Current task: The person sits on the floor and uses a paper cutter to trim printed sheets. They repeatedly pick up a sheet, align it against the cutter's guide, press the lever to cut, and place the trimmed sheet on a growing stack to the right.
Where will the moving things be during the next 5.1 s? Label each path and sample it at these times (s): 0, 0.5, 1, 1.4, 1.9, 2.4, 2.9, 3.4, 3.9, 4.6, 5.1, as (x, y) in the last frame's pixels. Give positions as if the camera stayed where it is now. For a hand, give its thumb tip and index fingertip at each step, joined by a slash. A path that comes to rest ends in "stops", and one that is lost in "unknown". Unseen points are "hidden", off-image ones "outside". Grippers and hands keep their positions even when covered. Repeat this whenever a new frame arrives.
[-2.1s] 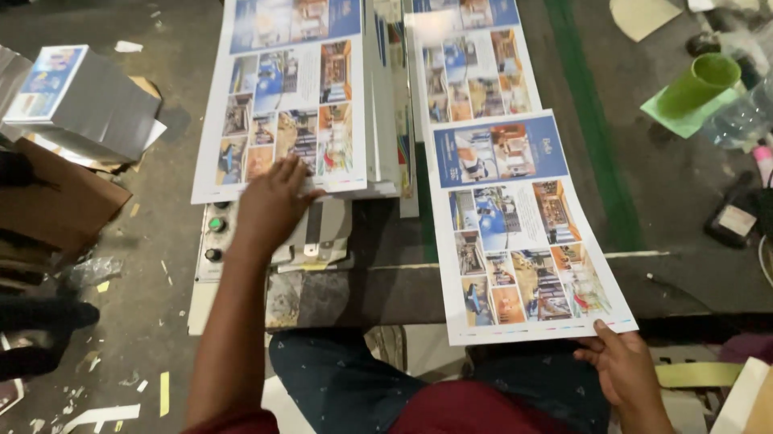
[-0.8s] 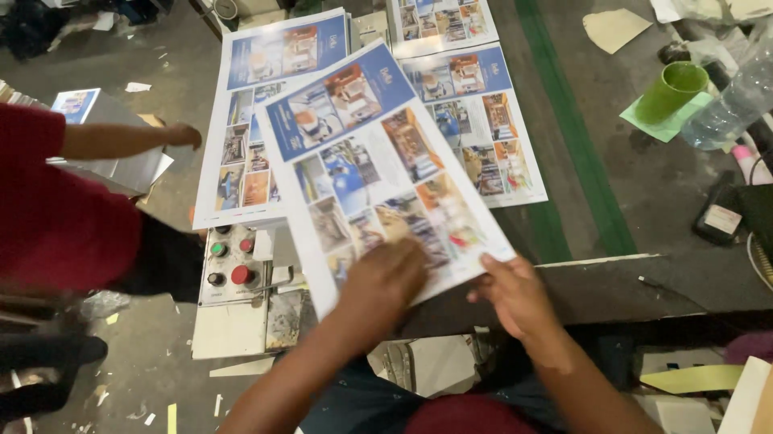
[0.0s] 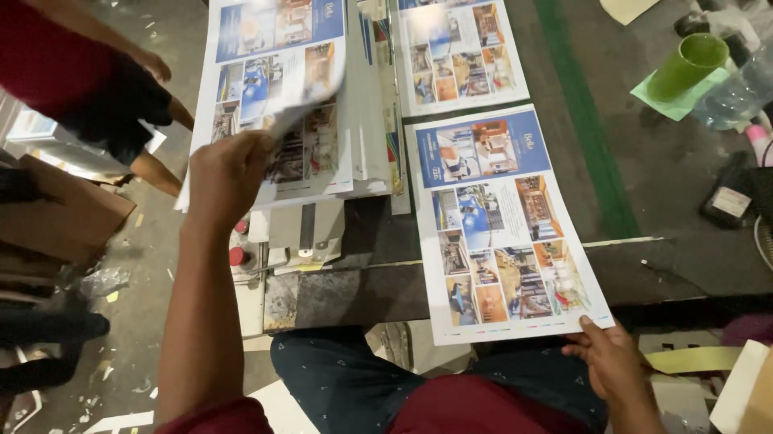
printed brochure sheet: (501, 219) (485, 157) (454, 50) (454, 50) (454, 50) (454, 50) (454, 50) hidden hidden hidden hidden
printed brochure sheet: (268, 84) (290, 139) (382, 182) (493, 212) (499, 219) (448, 45) stops
printed brochure sheet: (308, 151) (308, 151) (308, 151) (269, 92) (263, 105) (264, 117) (354, 172) (485, 208) (488, 217) (430, 53) (430, 53)
printed brochure sheet: hidden hidden hidden hidden hidden hidden (231, 135) (278, 126) (281, 145) (353, 171) (471, 196)
left hand: (280, 157)/(276, 149) (330, 224)/(327, 217) (456, 285)/(452, 260) (316, 202)/(293, 164) (285, 172)/(291, 174) (298, 205)/(297, 190) (438, 283)/(432, 255) (313, 237)/(301, 203) (317, 229)/(316, 217) (415, 273)/(413, 252) (321, 192)/(297, 164)
right hand: (585, 319)/(578, 310) (554, 247)/(552, 238) (482, 262)/(469, 251) (595, 300)/(585, 295) (584, 314)/(577, 309) (562, 256)/(563, 246) (463, 273)/(452, 252) (600, 301)/(590, 289) (573, 311)/(566, 300) (501, 268)/(493, 247) (577, 281)/(567, 271)

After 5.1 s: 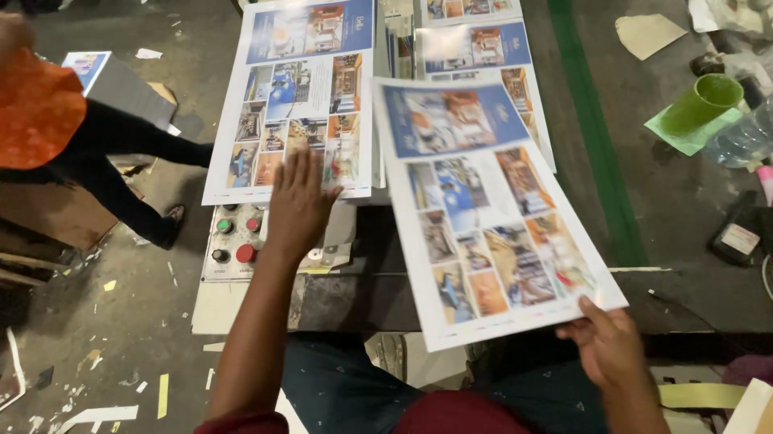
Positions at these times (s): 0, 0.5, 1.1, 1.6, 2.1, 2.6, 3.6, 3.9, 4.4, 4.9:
printed brochure sheet: (486, 207) (517, 237) (492, 170) (480, 57) (480, 57) (480, 57) (480, 57) (480, 57) hidden hidden
printed brochure sheet: (300, 96) (302, 100) (302, 108) (365, 150) (487, 204) (511, 227) (475, 43) stops
printed brochure sheet: hidden hidden hidden (256, 129) (302, 111) (312, 114) (389, 171) (473, 200) (517, 234) (498, 167)
printed brochure sheet: hidden hidden hidden hidden hidden hidden (257, 138) (284, 127) (296, 129) (308, 150)
left hand: (341, 191)/(321, 163) (325, 184)/(322, 167) (331, 209)/(323, 188) (421, 261)/(419, 239) (351, 226)/(338, 183) (335, 202)/(330, 193) (448, 275)/(446, 250) (365, 223)/(353, 195) (325, 198)/(322, 190) (333, 234)/(334, 218)
right hand: (584, 300)/(575, 290) (594, 346)/(588, 337) (557, 259)/(553, 251) (468, 282)/(460, 258) (590, 304)/(579, 296) (588, 335)/(584, 322) (485, 249)/(474, 239) (572, 281)/(563, 270) (596, 341)/(591, 328) (548, 247)/(545, 238)

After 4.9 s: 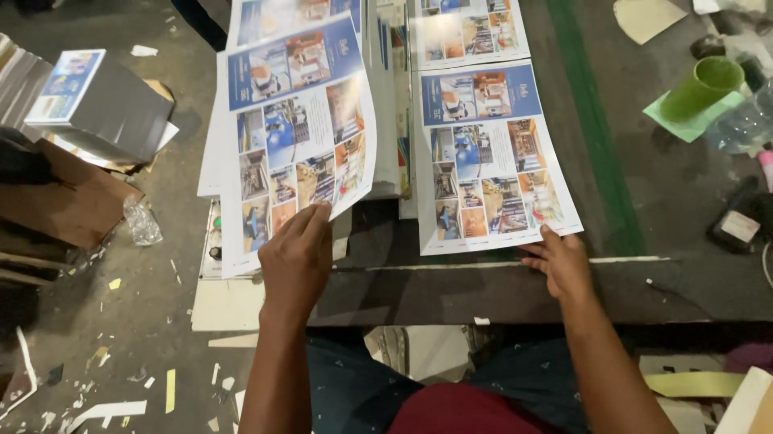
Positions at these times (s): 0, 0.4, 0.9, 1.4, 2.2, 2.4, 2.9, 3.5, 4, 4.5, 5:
printed brochure sheet: (493, 154) (468, 53) (468, 53) (468, 53) (468, 53) (468, 53) hidden hidden hidden hidden hidden
printed brochure sheet: (296, 139) (392, 164) (501, 210) (500, 205) (500, 37) (500, 37) (500, 37) (500, 37) (500, 37) hidden hidden
printed brochure sheet: (290, 17) (290, 17) (290, 17) (293, 88) (387, 176) (428, 197) (528, 232) (498, 178) (483, 65) stops
printed brochure sheet: hidden hidden hidden hidden (279, 83) (279, 83) (299, 76) (314, 129) (404, 170) (502, 226) (515, 223)
printed brochure sheet: hidden hidden hidden hidden hidden hidden hidden (287, 21) (287, 21) (297, 87) (288, 98)
left hand: (328, 224)/(327, 208) (440, 275)/(439, 247) (344, 196)/(310, 150) (311, 167)/(306, 157) (457, 283)/(449, 250) (363, 210)/(356, 181) (302, 166)/(302, 155) (335, 202)/(334, 195) (452, 292)/(453, 264) (324, 188)/(312, 152) (300, 165)/(300, 167)
right hand: (545, 233)/(542, 225) (478, 265)/(468, 241) (593, 298)/(589, 283) (569, 301)/(566, 290) (481, 256)/(469, 249) (535, 268)/(523, 257) (609, 329)/(600, 323) (560, 266)/(557, 255) (478, 277)/(466, 260) (592, 318)/(584, 306) (580, 333)/(573, 323)

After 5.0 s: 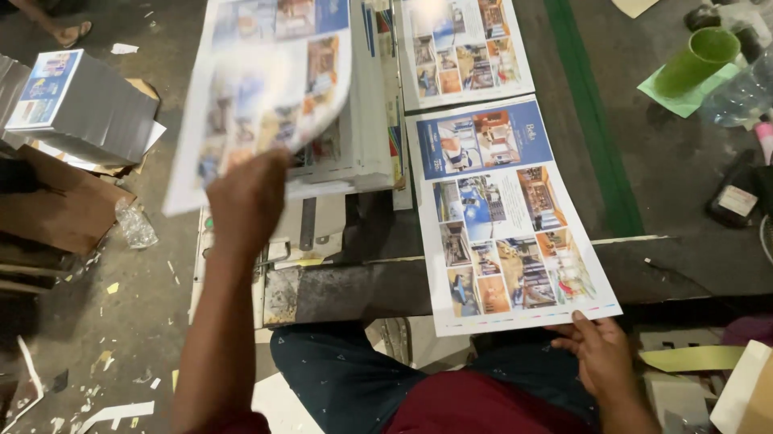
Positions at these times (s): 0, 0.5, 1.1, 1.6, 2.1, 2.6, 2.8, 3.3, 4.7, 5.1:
printed brochure sheet: (505, 211) (461, 43) (461, 43) (461, 43) (461, 43) (461, 43) (461, 43) hidden hidden hidden
printed brochure sheet: (263, 90) (290, 140) (434, 183) (520, 217) (489, 183) (488, 133) stops
printed brochure sheet: hidden (250, 8) (250, 8) (275, 80) (299, 127) (297, 223) (338, 206) (504, 214) (468, 59) (468, 59)
printed brochure sheet: hidden hidden hidden hidden hidden (219, 109) (219, 109) (219, 109) (256, 68) (376, 119)
left hand: (284, 160)/(284, 162) (341, 225)/(339, 211) (361, 209)/(358, 193) (297, 161)/(295, 147) (331, 211)/(329, 204) (438, 288)/(441, 267) (451, 289)/(450, 267) (215, 240)/(198, 244) (270, 143)/(274, 139) (430, 237)/(436, 210)
right hand: (577, 315)/(570, 304) (546, 259)/(545, 245) (543, 263)/(535, 253) (607, 319)/(600, 310) (556, 273)/(552, 261) (504, 274)/(495, 253) (502, 253)/(493, 237) (623, 290)/(622, 266) (528, 247)/(524, 231) (464, 222)/(452, 221)

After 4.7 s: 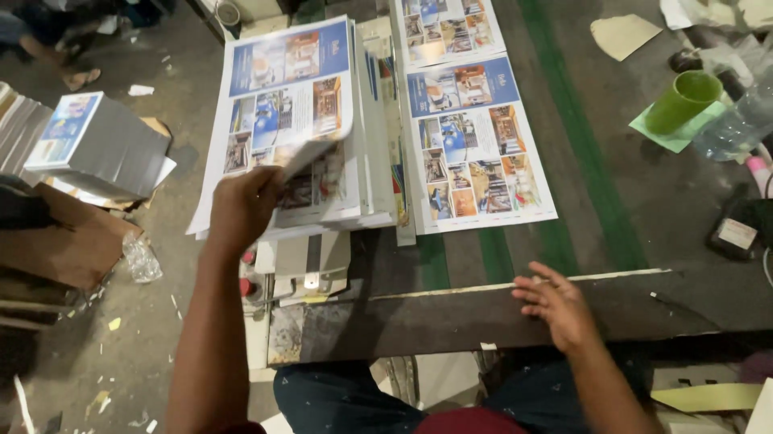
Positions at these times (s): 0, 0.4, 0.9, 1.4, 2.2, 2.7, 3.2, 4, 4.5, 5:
printed brochure sheet: (280, 121) (396, 171) (509, 211) (488, 176) (490, 100) (490, 100) (490, 100) hidden hidden hidden
printed brochure sheet: (324, 181) (324, 181) (292, 121) (282, 121) (451, 207) (506, 231) (466, 95) stops
printed brochure sheet: hidden hidden hidden (326, 177) (326, 177) (291, 121) (326, 171) (506, 234) (499, 227) (472, 84)
printed brochure sheet: hidden hidden hidden hidden hidden hidden (284, 53) (290, 123) (275, 124) (354, 200)
left hand: (286, 184)/(289, 180) (442, 274)/(447, 248) (326, 221)/(318, 192) (295, 178)/(294, 176) (370, 232)/(367, 209) (304, 193)/(306, 183) (362, 241)/(361, 237) (345, 227)/(336, 187) (308, 184)/(312, 179) (418, 297)/(415, 283)
right hand: (537, 280)/(532, 264) (473, 257)/(461, 255) (587, 304)/(578, 295) (541, 248)/(535, 238) (553, 279)/(544, 269) (584, 326)/(575, 318) (550, 269)/(548, 258) (600, 318)/(590, 314) (570, 317)/(561, 309) (535, 294)/(530, 278)

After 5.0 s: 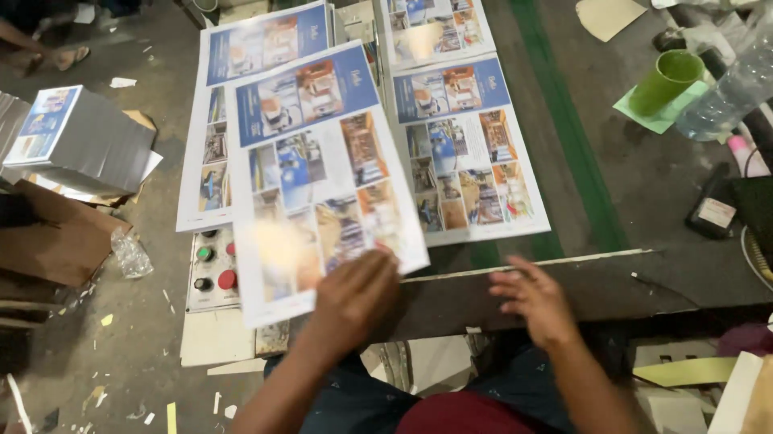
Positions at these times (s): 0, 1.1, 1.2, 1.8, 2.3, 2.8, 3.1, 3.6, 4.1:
printed brochure sheet: (320, 178) (485, 219) (476, 204) (434, 67) (434, 67) (434, 67) (434, 67) (434, 67) hidden
printed brochure sheet: (215, 121) (255, 107) (248, 111) (360, 188) (474, 213) (488, 223) (475, 183) (471, 126) (471, 126)
printed brochure sheet: hidden hidden hidden (243, 115) (243, 115) (250, 111) (286, 145) (361, 195) (496, 228)
printed brochure sheet: hidden hidden hidden hidden hidden hidden hidden (231, 113) (264, 106)
left hand: (396, 278)/(393, 264) (284, 166)/(284, 166) (286, 167)/(288, 168) (444, 306)/(445, 282) (336, 208)/(320, 169) (286, 168)/(286, 163) (333, 208)/(331, 206) (455, 311)/(452, 289) (323, 209)/(309, 171)
right hand: (517, 273)/(514, 257) (574, 310)/(569, 302) (561, 291)/(558, 282) (482, 293)/(468, 273) (581, 297)/(571, 292) (573, 317)/(567, 309) (549, 264)/(541, 259) (468, 297)/(453, 282) (590, 315)/(580, 311)

